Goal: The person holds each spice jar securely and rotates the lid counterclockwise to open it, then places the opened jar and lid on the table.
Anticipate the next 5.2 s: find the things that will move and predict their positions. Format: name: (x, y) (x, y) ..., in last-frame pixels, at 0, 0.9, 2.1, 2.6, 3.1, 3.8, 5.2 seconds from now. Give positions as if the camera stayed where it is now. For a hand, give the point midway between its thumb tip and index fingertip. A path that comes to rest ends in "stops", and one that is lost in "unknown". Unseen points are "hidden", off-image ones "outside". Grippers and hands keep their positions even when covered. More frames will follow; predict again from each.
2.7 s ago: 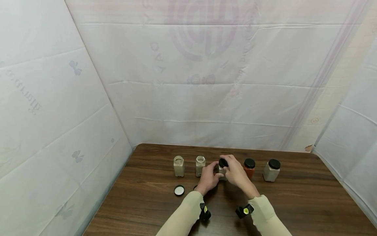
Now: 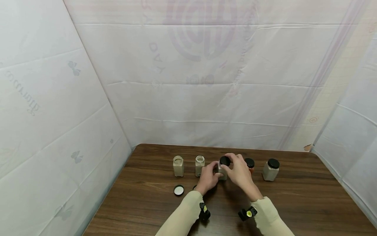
black lid of pale spice jar: (225, 161) (231, 166) (233, 175) (231, 178) (228, 183) (223, 189) (222, 191)
right hand: (219, 161) (225, 165) (227, 175) (226, 179) (223, 185) (218, 190) (217, 193)

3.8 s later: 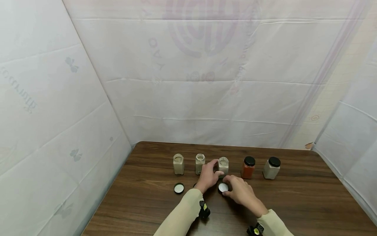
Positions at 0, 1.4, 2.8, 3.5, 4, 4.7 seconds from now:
left hand: (218, 167) (218, 167) (216, 162) (220, 160) (233, 168) (241, 166)
right hand: (219, 189) (217, 192) (228, 179) (240, 173) (251, 168) (256, 165)

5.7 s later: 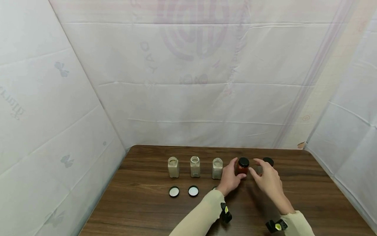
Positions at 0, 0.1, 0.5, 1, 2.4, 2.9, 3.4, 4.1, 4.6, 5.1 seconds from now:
right hand: (248, 165) (246, 164) (242, 162) (239, 161) stops

